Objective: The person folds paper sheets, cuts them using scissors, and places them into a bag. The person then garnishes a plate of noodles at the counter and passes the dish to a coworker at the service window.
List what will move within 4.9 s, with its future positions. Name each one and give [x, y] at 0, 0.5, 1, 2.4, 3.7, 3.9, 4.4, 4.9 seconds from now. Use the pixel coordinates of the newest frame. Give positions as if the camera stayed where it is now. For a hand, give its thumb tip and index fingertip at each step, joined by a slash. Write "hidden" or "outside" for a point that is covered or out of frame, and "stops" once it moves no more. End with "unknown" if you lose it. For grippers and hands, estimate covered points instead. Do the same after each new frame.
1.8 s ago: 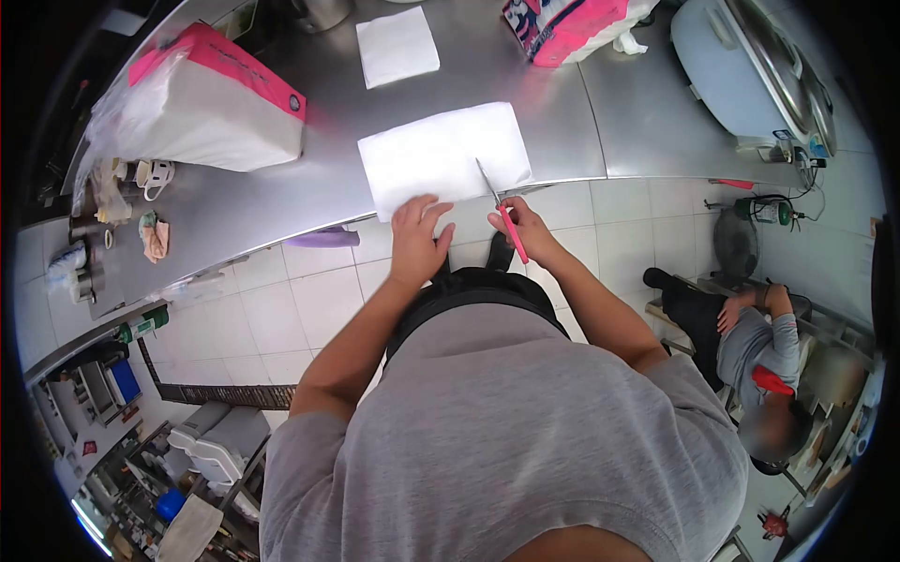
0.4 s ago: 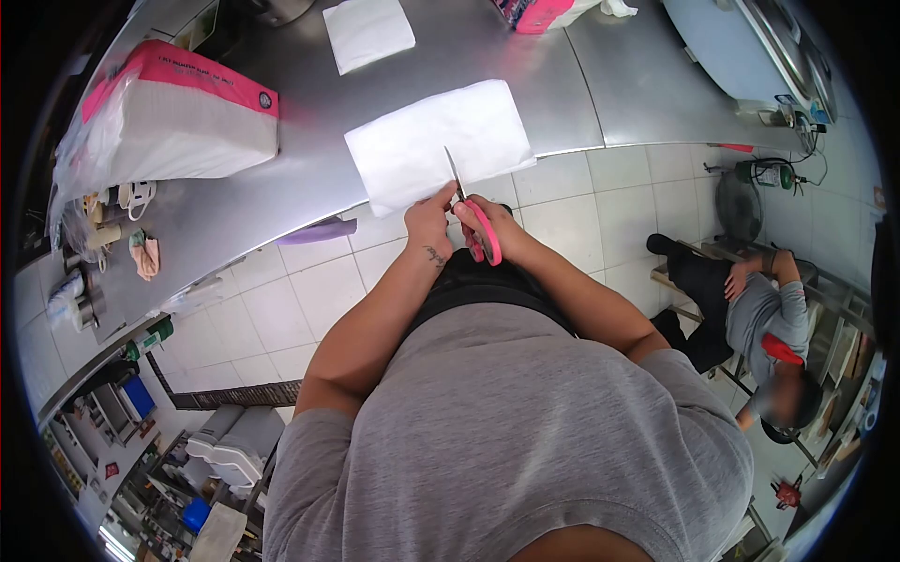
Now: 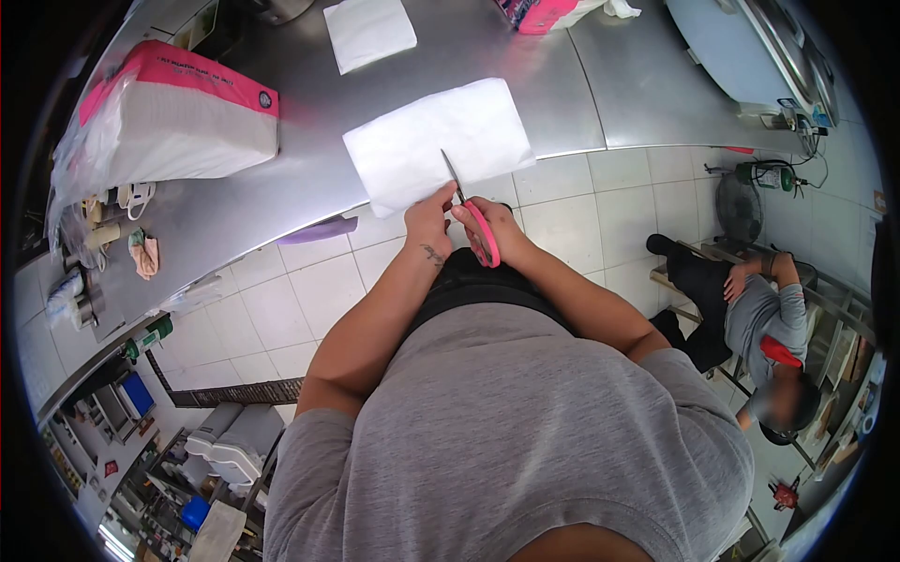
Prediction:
pink-handled scissors: [463, 200] [461, 192] [475, 188] [519, 241] [359, 372] [344, 384] [371, 240] [552, 84]
thick stack of white napkins: [437, 143] [437, 144] [448, 147] [427, 185] [325, 285] [321, 286] [359, 231] [392, 128]
left hand: [452, 184]/[446, 191] [452, 185]/[448, 187] [456, 222]/[452, 240] [377, 212]/[450, 111] [307, 323]/[323, 192] [306, 320]/[322, 198] [354, 235]/[403, 129] [357, 120]/[367, 87]
right hand: [454, 207]/[461, 223] [450, 199]/[458, 215] [460, 202]/[469, 210] [485, 279]/[470, 224] [374, 399]/[350, 219] [358, 394]/[351, 228] [368, 268]/[367, 194] [549, 101]/[567, 84]

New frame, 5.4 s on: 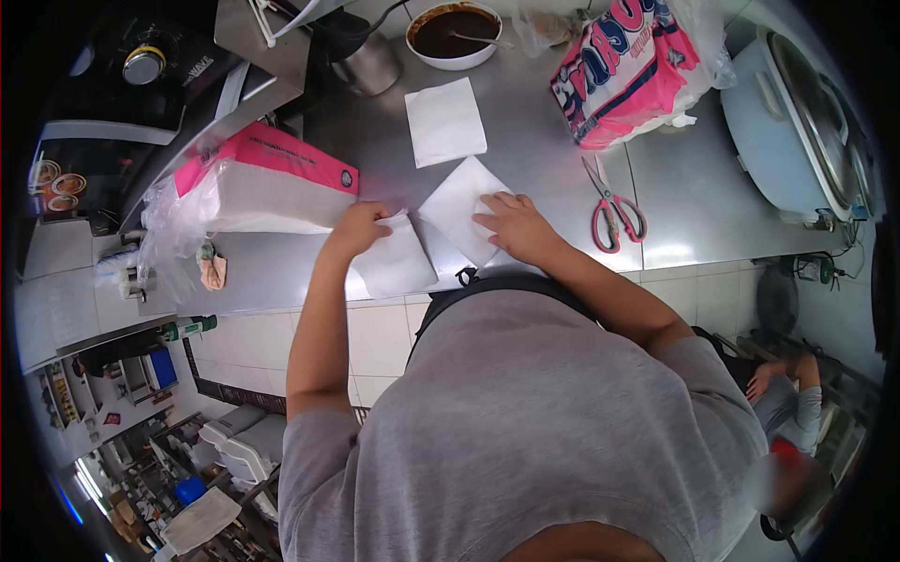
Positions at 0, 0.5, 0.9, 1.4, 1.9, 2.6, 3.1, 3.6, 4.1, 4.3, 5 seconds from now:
thick stack of white napkins: [447, 221] [455, 220] [471, 209] [478, 201] [556, 86] [495, 164] [426, 196] [497, 178] [490, 188] [512, 198] [767, 17]
left hand: [388, 234]/[385, 221] [437, 181]/[433, 163] [436, 228]/[422, 224] [451, 198]/[403, 166] [375, 157]/[355, 122] [376, 147]/[474, 141] [411, 206]/[409, 197] [475, 176]/[487, 166] [454, 191]/[486, 176] [496, 200]/[507, 185] outside
right hand: [493, 241]/[480, 217] [487, 201]/[480, 168] [502, 196]/[503, 174] [504, 204]/[502, 182] [554, 162]/[550, 133] [512, 160]/[508, 142] [578, 120]/[581, 108] [530, 130]/[512, 136] [502, 172]/[508, 151] [528, 186]/[507, 184] unknown

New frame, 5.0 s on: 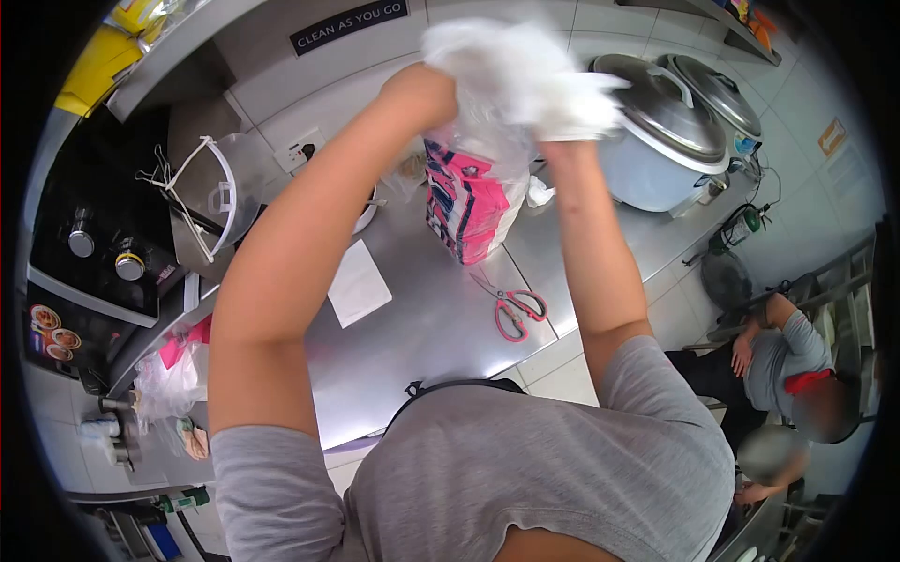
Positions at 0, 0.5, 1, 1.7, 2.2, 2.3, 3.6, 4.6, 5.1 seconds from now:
thick stack of white napkins: [527, 80] [493, 127] [477, 146] [455, 173] [459, 178] [454, 179] hidden hidden hidden
pink and navy printed plastic bag: [474, 190] [479, 184] [483, 190] [457, 179] [466, 187] [461, 188] [467, 203] stops
white paper napkin: hidden hidden hidden hidden hidden hidden [320, 303] [386, 371] [389, 365]
left hand: [450, 110]/[447, 92] [453, 112]/[475, 61] [471, 114]/[493, 65] [393, 165]/[432, 106] [424, 145]/[458, 98] [422, 132]/[456, 88] [343, 309]/[345, 314] [342, 369]/[350, 368] [406, 400]/[399, 379]
right hand: [566, 68]/[544, 50] [489, 144]/[489, 141] [473, 149]/[474, 153] [460, 197]/[453, 177] [450, 202]/[434, 174] [457, 203]/[443, 176] [420, 341]/[434, 317] [423, 356]/[416, 324] [437, 346]/[429, 312]

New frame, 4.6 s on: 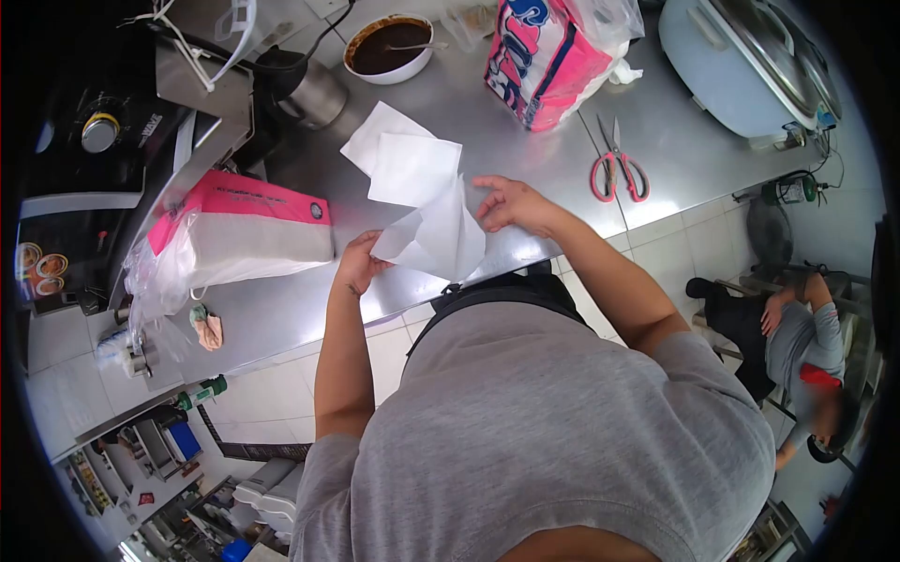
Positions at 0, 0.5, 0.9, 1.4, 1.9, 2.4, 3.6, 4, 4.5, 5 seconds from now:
white paper napkin: [436, 236] [452, 227] [483, 229] [483, 229] [483, 229] hidden hidden hidden hidden hidden
white paper napkin: [415, 169] [415, 169] [416, 166] [355, 175] [359, 205] [488, 215] [487, 228] [495, 226] stops
white paper napkin: hidden hidden hidden hidden hidden hidden hidden hidden [393, 148] [392, 170]
left hand: [377, 233]/[387, 232] [458, 274]/[452, 247] [419, 202]/[421, 192] [320, 171]/[316, 165] [251, 242]/[271, 210] [437, 231]/[436, 222] [428, 239]/[421, 246] [402, 201]/[390, 196] [391, 164]/[388, 165] [338, 158]/[338, 161]
right hand: [483, 221]/[474, 184] [499, 212]/[494, 170] [495, 237]/[494, 201] [439, 194]/[457, 126] [427, 157]/[430, 116] [547, 204]/[548, 195] [555, 207]/[558, 188] [484, 234]/[480, 200] [487, 235]/[485, 200] [447, 197]/[452, 120]

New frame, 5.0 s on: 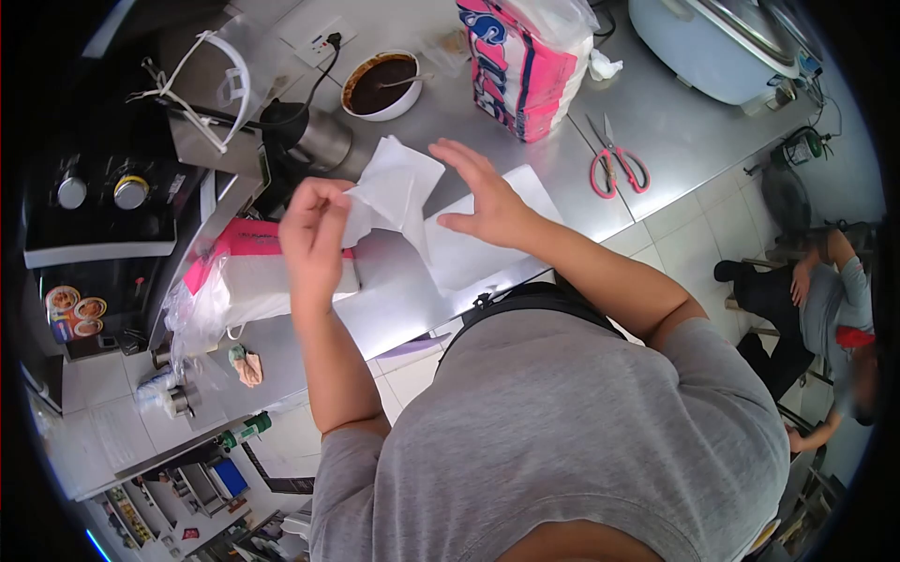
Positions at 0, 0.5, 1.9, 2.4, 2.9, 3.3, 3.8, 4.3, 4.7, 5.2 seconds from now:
white paper napkin: [385, 201] [410, 240] [414, 237] [412, 211] [492, 228] [488, 230] [482, 235] stops
white paper napkin: hidden hidden hidden hidden hidden hidden hidden [394, 173] [391, 171] [385, 209]
left hand: [340, 197]/[340, 199] [359, 249]/[369, 240] [384, 270]/[358, 263] [327, 214]/[326, 217] [425, 235]/[421, 240] [421, 234]/[415, 238] [414, 195]/[406, 189] [398, 192]/[397, 191] [382, 181]/[386, 183] [339, 168]/[346, 157]
right hand: [446, 217]/[438, 147] [464, 291]/[434, 218] [426, 210]/[424, 199] [480, 209]/[474, 183] [536, 199]/[538, 180] [532, 197]/[540, 177] [481, 245]/[468, 217] [486, 247]/[474, 220] [479, 238]/[467, 209] [397, 188]/[386, 169]

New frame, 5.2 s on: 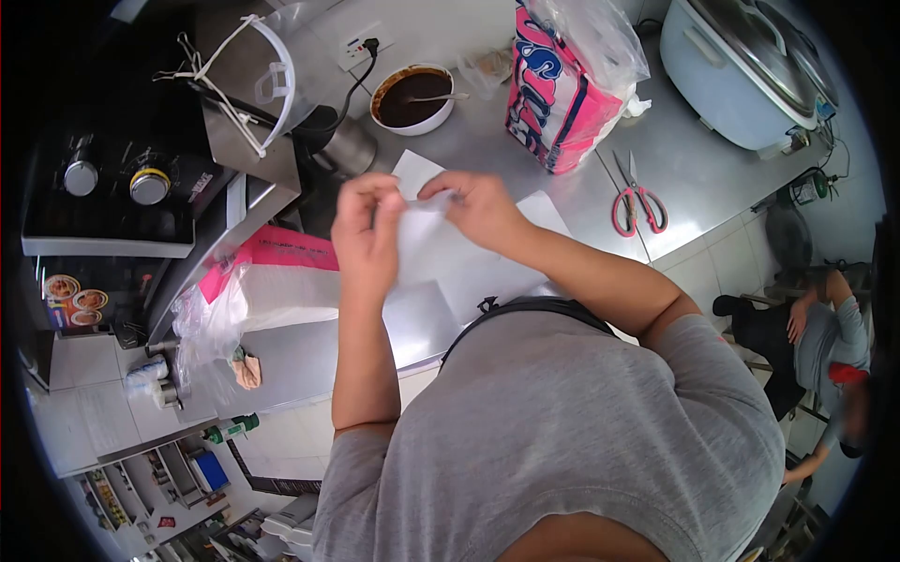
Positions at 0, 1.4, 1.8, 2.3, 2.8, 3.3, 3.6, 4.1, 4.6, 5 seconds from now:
white paper napkin: [426, 236] [524, 238] [532, 253] [501, 256] [498, 257] [499, 245] stops
left hand: [387, 190]/[394, 178] [496, 242]/[484, 240] [460, 270]/[452, 271] [444, 266]/[439, 273] [441, 269]/[430, 270] [425, 208]/[420, 208] [421, 204]/[418, 204] [424, 203]/[420, 197] [421, 194]/[422, 198] [402, 181]/[404, 184]
right hand: [436, 214]/[426, 193] [549, 238]/[542, 177] [574, 208]/[565, 194] [544, 217]/[550, 203] [541, 214]/[551, 196] [489, 270]/[481, 239] unknown

